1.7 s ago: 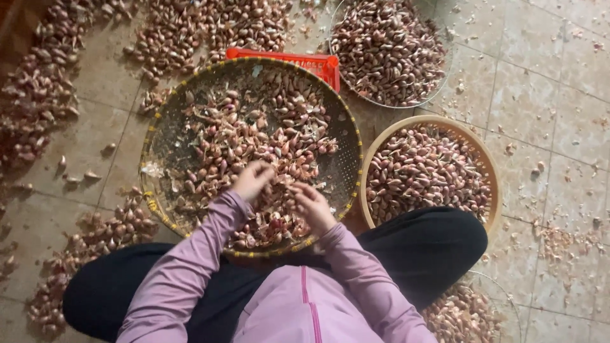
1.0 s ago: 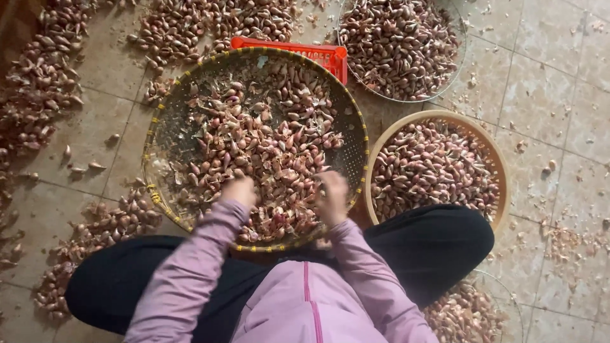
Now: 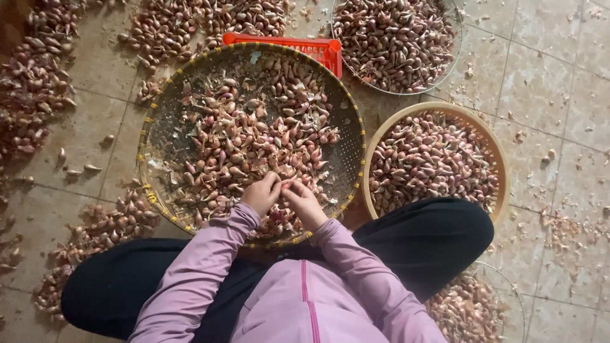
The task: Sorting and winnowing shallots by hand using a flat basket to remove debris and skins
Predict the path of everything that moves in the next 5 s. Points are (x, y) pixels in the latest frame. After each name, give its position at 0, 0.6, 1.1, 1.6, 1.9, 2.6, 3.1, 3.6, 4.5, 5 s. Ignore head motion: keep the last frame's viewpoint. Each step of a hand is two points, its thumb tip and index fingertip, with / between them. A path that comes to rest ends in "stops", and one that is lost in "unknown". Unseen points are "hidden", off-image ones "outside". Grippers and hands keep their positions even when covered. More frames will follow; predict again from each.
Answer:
round woven winnowing basket with yellow-bound rim: (251, 145) (251, 145) (251, 145) (251, 145) (251, 145) (251, 145) (251, 145) (251, 145) (249, 145) (309, 99)
batch of shallots with loose skins: (255, 148) (255, 152) (252, 152) (253, 149) (254, 147) (261, 149) (258, 145) (259, 147) (265, 150) (315, 112)
left hand: (280, 184)/(278, 183) (281, 222)/(280, 213) (269, 219)/(277, 220) (271, 191)/(279, 186) (281, 194)/(275, 191) (241, 163)/(239, 153) (262, 166)/(271, 163) (260, 170)/(263, 165) (128, 145)/(125, 138) (138, 83)/(138, 78)
right hand: (283, 188)/(282, 185) (305, 182)/(308, 189) (305, 185)/(301, 182) (293, 194)/(289, 186) (286, 202)/(283, 179) (302, 181)/(292, 194) (297, 178)/(295, 192) (294, 186)/(290, 182) (366, 143)/(367, 139) (481, 164)/(469, 149)

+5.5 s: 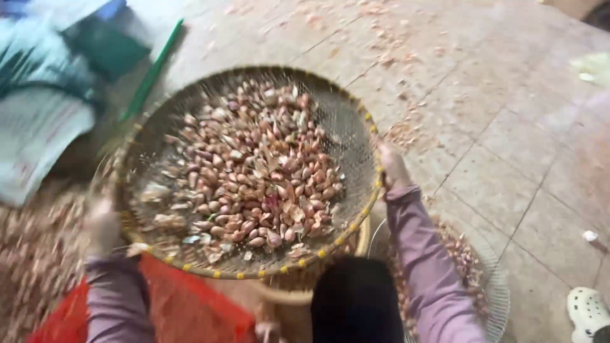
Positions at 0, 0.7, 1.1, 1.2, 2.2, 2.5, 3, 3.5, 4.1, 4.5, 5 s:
round woven winnowing basket with yellow-bound rim: (248, 171) (341, 127) (346, 174) (350, 163) (340, 166) (344, 156) (334, 169) (324, 159) (330, 141) (328, 134) (322, 150)
batch of shallots with loose skins: (255, 170) (343, 130) (355, 167) (360, 151) (354, 144) (355, 142) (342, 162) (328, 135) (332, 118) (336, 132) (325, 151)
left hand: (115, 204)/(110, 179) (226, 128)/(231, 119) (262, 147)/(270, 151) (269, 141)/(271, 130) (266, 140)/(271, 139) (260, 136)/(267, 135) (252, 158)/(258, 162) (245, 144)/(251, 144) (248, 132)/(254, 132) (239, 128)/(248, 130) (244, 142)/(247, 146)
right hand: (378, 139)/(371, 136) (459, 168)/(447, 166) (445, 176)/(451, 189) (454, 177)/(455, 187) (440, 171)/(432, 170) (448, 172)/(447, 175) (430, 171)/(426, 173) (421, 157)/(416, 159) (422, 135)/(418, 142) (431, 142)/(429, 147) (415, 147)/(412, 152)

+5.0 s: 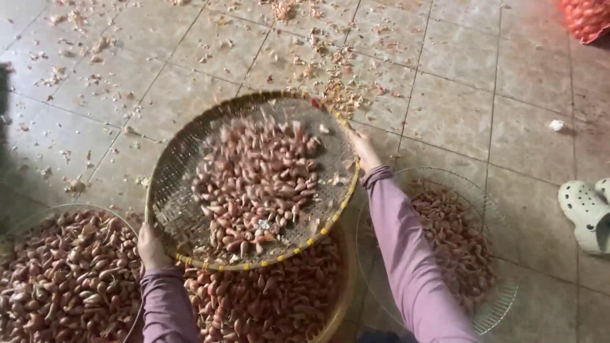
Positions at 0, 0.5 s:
left hand: (150, 221)/(157, 220) (138, 231)/(153, 237)

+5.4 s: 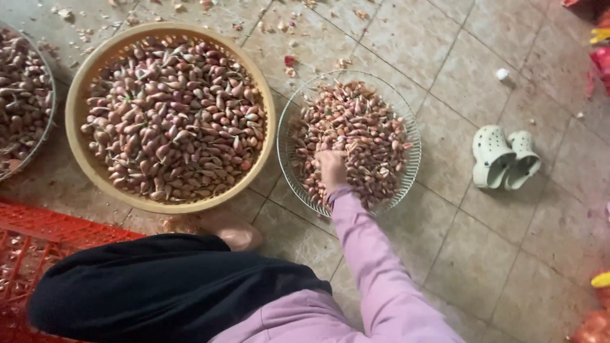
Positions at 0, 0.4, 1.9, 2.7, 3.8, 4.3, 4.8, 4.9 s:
red plastic crate: (33, 262) (33, 262) (61, 284) (71, 252) (94, 237) outside (97, 242) (116, 247)
right hand: (315, 158)/(314, 159) (294, 249)/(281, 232) (91, 249)/(81, 238) (103, 262)/(88, 240) (136, 245)/(120, 221) outside (156, 244)/(146, 221) (173, 245)/(161, 227)

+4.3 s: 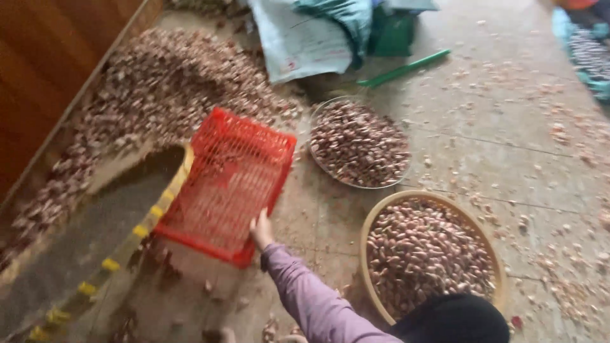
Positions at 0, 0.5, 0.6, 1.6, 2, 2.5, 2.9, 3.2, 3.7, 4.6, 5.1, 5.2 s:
round woven winnowing basket with yellow-bound rim: (91, 238) (72, 248) (104, 241) (236, 158) (208, 144) (173, 177) (159, 187) (150, 183) (184, 204) (295, 260) (296, 277) (295, 278)
red plastic crate: (227, 186) (286, 254) (284, 268) (386, 219) stops
batch of unpeeled shallots: hidden hidden hidden hidden hidden (127, 142) (125, 162) (131, 161) (186, 186) (307, 261) (307, 266) (305, 273)
left hand: (251, 324)/(249, 318) outside/(95, 340) outside (199, 214)/(194, 219) (163, 191)/(157, 199) (106, 206)/(97, 209) (83, 213)/(86, 211) (63, 209)/(58, 212) (85, 239)/(74, 252) (272, 216)/(268, 220) (337, 255)/(335, 237) (315, 260)/(313, 244)
right hand: (254, 221)/(265, 207) (320, 304)/(331, 286) (321, 318)/(329, 299) (278, 114)/(286, 94) (255, 116)/(253, 98) (242, 173)/(248, 158) (242, 181)/(236, 175) (240, 187)/(234, 183) (295, 226)/(292, 206) (370, 310)/(377, 283) (379, 297)/(390, 275) (384, 294)/(391, 270)

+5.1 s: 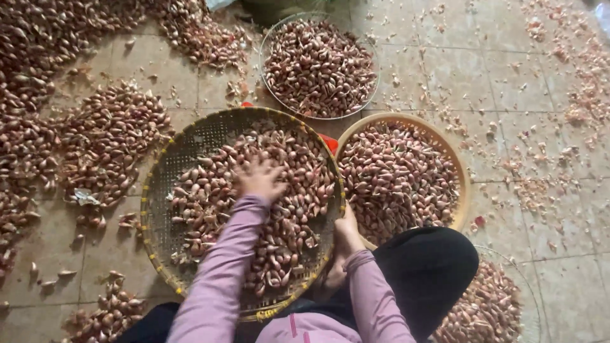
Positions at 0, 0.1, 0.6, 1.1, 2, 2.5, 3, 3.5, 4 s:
batch of unpeeled shallots: (257, 200) (256, 206) (238, 213) (243, 214) (251, 221) (247, 227) (248, 221) (247, 213) (246, 214)
left hand: (286, 186)/(283, 169) (264, 193)/(261, 178) (282, 240)/(276, 209) (233, 222)/(235, 207) (249, 200)/(242, 178) (262, 210)/(266, 189) (254, 189)/(250, 182) (267, 251)/(257, 214) (244, 186)/(247, 176)
right hand: (329, 219)/(340, 199) (334, 216)/(341, 194) (272, 220)/(266, 202) (263, 252)/(264, 216) (283, 164)/(283, 144) (269, 227)/(268, 208) (268, 191)/(256, 180) (262, 205)/(270, 199) (267, 205)/(256, 189)

